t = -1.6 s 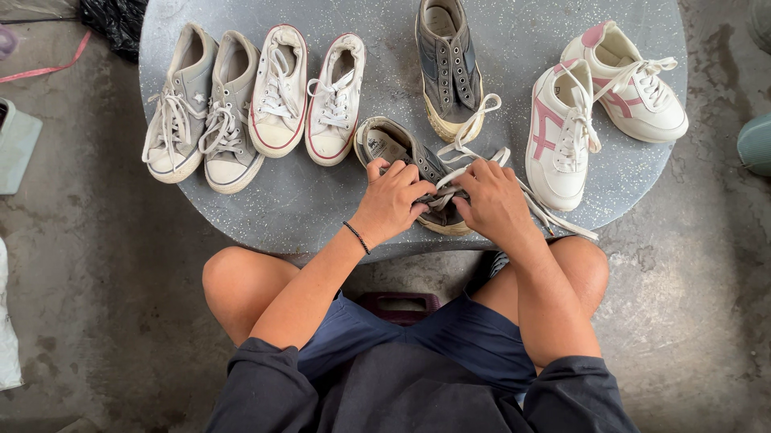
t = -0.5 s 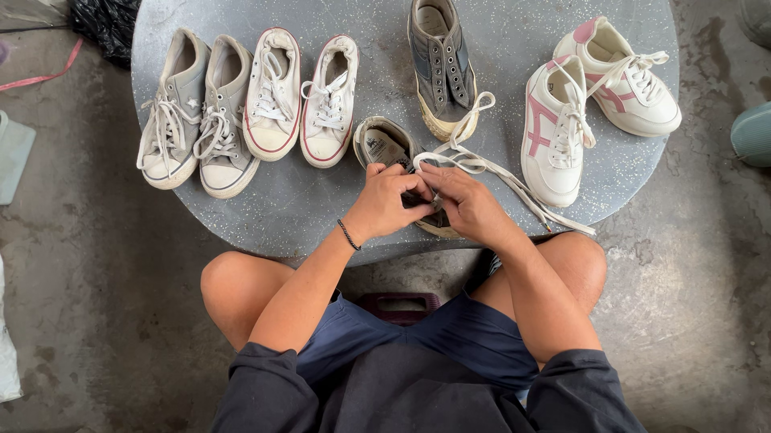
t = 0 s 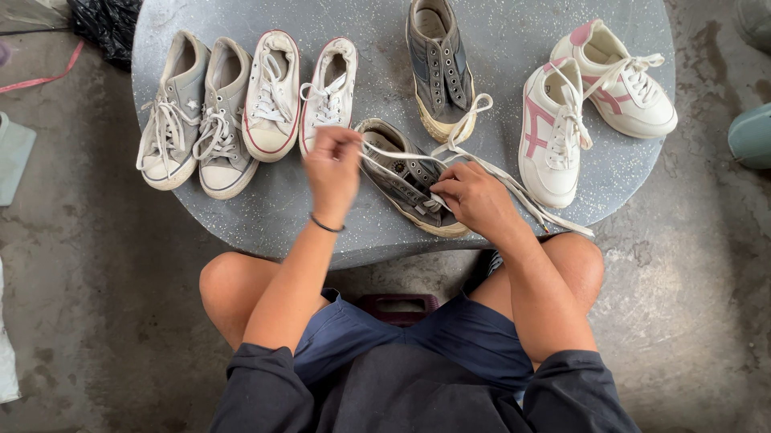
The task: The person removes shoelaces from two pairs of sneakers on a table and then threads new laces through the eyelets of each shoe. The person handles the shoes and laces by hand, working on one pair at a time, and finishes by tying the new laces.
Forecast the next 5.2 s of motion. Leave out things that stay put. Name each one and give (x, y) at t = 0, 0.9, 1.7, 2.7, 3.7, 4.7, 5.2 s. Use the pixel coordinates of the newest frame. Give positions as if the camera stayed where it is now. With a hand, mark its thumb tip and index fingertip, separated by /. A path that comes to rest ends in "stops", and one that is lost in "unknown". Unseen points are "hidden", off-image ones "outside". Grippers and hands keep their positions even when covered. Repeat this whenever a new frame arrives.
dark gray sneaker with cream sole: (410, 178) (412, 179) (410, 177) (405, 179) (411, 186) (403, 204) (410, 206)
white shoelace: (404, 158) (428, 212) (441, 197) (337, 178) (393, 163) (417, 208) (421, 206)
left hand: (366, 139)/(364, 134) (424, 215)/(418, 205) (425, 207)/(438, 191) (236, 119)/(224, 107) (416, 208)/(419, 189) (414, 204)/(420, 185) (412, 183)/(427, 167)
right hand: (443, 197)/(435, 190) (431, 220)/(438, 207) (454, 204)/(452, 192) (444, 194)/(441, 188) (441, 211)/(448, 204) (440, 184)/(439, 176) (441, 167)/(440, 156)

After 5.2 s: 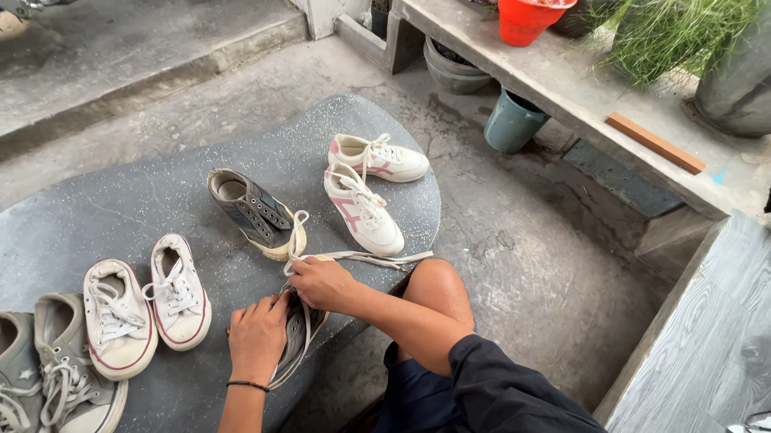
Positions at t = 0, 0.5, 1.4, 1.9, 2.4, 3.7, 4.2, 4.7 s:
dark gray sneaker with cream sole: (293, 331) (291, 334) (286, 330) (290, 325) (291, 325) (290, 330) (275, 319) (280, 317)
white shoelace: (301, 325) (302, 318) (290, 313) (298, 289) (302, 265) (315, 293) (303, 312) (305, 327)
left hand: (283, 312)/(287, 292) (279, 315)/(283, 294) (271, 324)/(276, 303) (268, 325)/(276, 303) (269, 328)/(278, 305) (308, 342)/(290, 318) (300, 336)/(289, 312) (300, 334)/(294, 318)
right hand: (298, 285)/(291, 278) (301, 275)/(290, 269) (291, 291)/(275, 284) (310, 254)/(296, 242) (326, 221)/(321, 220) (315, 316)/(317, 310) (308, 323)/(309, 315) (320, 334)/(318, 328)

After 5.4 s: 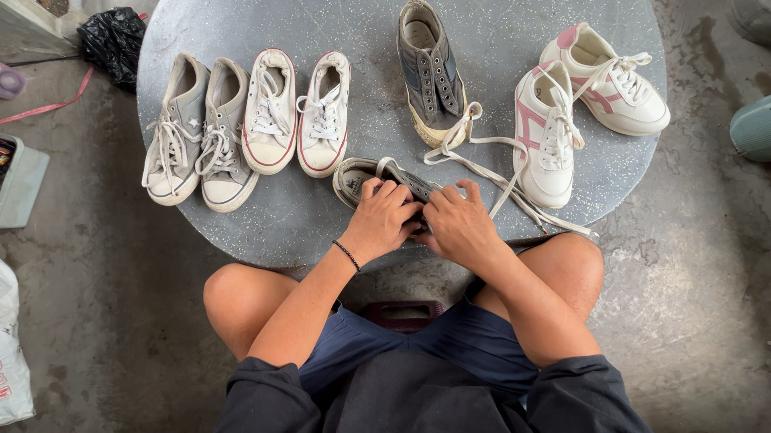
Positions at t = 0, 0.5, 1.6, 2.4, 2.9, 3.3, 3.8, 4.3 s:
white shoelace: (428, 216) (427, 234) (499, 189) (485, 194) (451, 200) (449, 210) (443, 205) (463, 189)
left hand: (416, 224)/(416, 212) (417, 226)/(420, 210) (419, 214)/(426, 199) stops
right hand: (421, 240)/(431, 214) (440, 254)/(445, 251) (558, 166)/(553, 137) (526, 199)/(515, 205) (449, 213)/(459, 208) (456, 199)/(470, 200) (447, 195)/(455, 197) (505, 168)/(502, 176)

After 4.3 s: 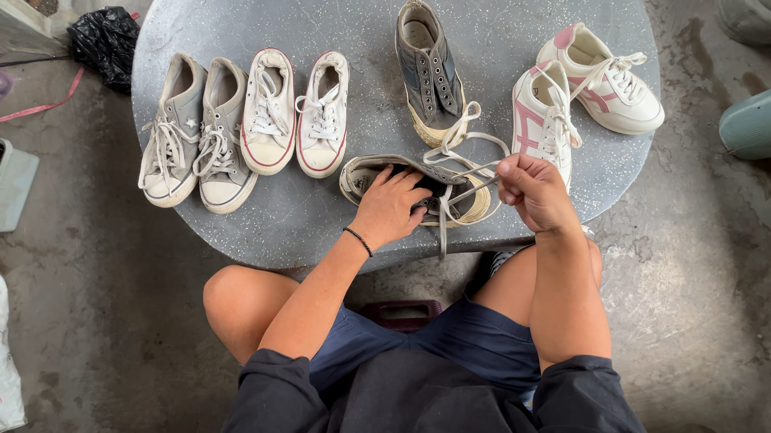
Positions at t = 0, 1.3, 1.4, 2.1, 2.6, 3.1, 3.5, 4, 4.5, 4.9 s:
dark gray sneaker with cream sole: (414, 191) (417, 195) (411, 192) (407, 193) (371, 77) stops
white shoelace: (464, 186) outside (687, 240) (488, 225) (472, 224) (468, 205) (408, 214) (391, 210) (404, 221) (350, 192)
white shoelace: (476, 167) (476, 167) (476, 167) (476, 167) (476, 167) (476, 167) (462, 162) (421, 180) (435, 118) (393, 191)
left hand: (422, 211)/(426, 197) (417, 191)/(390, 183) (421, 185)/(384, 185) (413, 164)/(391, 166) (388, 71)/(370, 68) (462, 190)/(473, 161) (407, 172)/(419, 175) (388, 162)/(404, 155) (386, 158)/(405, 161) (336, 121)/(361, 117)
right hand: (506, 165)/(503, 173) (726, 246)/(750, 247) (683, 242)/(703, 240) (488, 228)/(486, 227) (465, 225)/(469, 223) (471, 200)/(471, 192) (472, 137)/(476, 120) (427, 179)/(433, 169) (499, 26)/(506, 20) (439, 112)/(430, 99)

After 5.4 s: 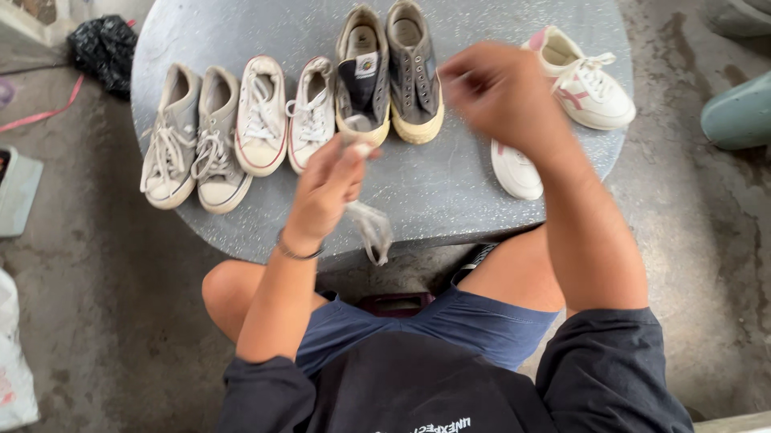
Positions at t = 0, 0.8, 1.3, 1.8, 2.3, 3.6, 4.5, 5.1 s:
dark gray sneaker with cream sole: (363, 78) (363, 78) (363, 78) (363, 78) (366, 87) (556, 66) (572, 56) (572, 56)
dark gray sneaker with cream sole: (414, 72) (414, 72) (414, 72) (414, 72) (415, 82) (605, 61) (629, 57) (629, 57)
white shoelace: (365, 210) (278, 252) (235, 266) (255, 257) (255, 260) (343, 234) (531, 150) (509, 102)
white shoelace: (370, 216) (287, 254) (247, 268) (262, 260) (262, 263) (341, 239) (533, 154) (513, 103)
white and pink sneaker: (516, 156) (484, 159) (320, 220) (312, 219) stops
white and pink sneaker: (582, 81) (540, 142) (367, 204) (355, 198) stops
left hand: (351, 152)/(370, 153) (275, 216)/(275, 216) (227, 231)/(227, 233) (276, 239)/(275, 242) (277, 242)/(273, 243) (342, 238)/(345, 238) (449, 137)/(419, 100) (522, 197)/(520, 152)
right hand: (458, 82)/(454, 72) (506, 108)/(527, 108) (314, 186)/(343, 176) (348, 118)/(361, 118) (388, 102)/(386, 61) (599, 54)/(589, 30) (527, 104)/(515, 95) (504, 15)/outside

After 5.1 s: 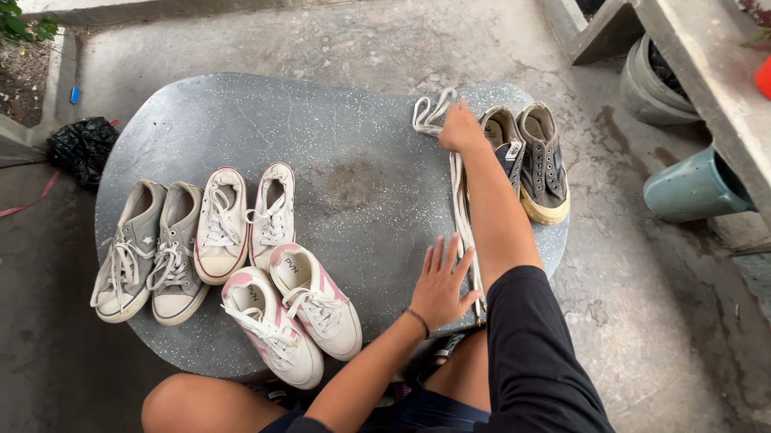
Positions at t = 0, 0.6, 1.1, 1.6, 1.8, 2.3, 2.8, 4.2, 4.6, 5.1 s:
white shoelace: (459, 198) (450, 182) (443, 151) (458, 230) stops
white shoelace: (463, 198) (455, 183) (446, 151) (462, 230) stops
white and pink sneaker: (272, 327) (272, 327) (272, 327) (272, 327) (268, 331) (272, 337) (310, 308) (308, 286) stops
white and pink sneaker: (316, 302) (316, 302) (316, 302) (316, 302) (314, 308) (342, 306) (375, 295) (372, 305) stops
left hand: (476, 295)/(468, 252) (496, 329)/(486, 291) (432, 384)/(433, 347) (260, 355)/(251, 332) (281, 346)/(261, 311) (286, 344)/(249, 322) (322, 309)/(310, 301) (370, 336)/(338, 277) (371, 336)/(334, 277) (359, 316)/(351, 285)
right hand: (446, 126)/(449, 99) (458, 255)/(458, 223) (401, 169)/(416, 140) (346, 281)/(338, 266) (312, 332)/(309, 298) (325, 334)/(329, 296) (366, 312)/(373, 293) (368, 296)/(367, 282) (374, 291)/(374, 289) (375, 291)/(381, 281)

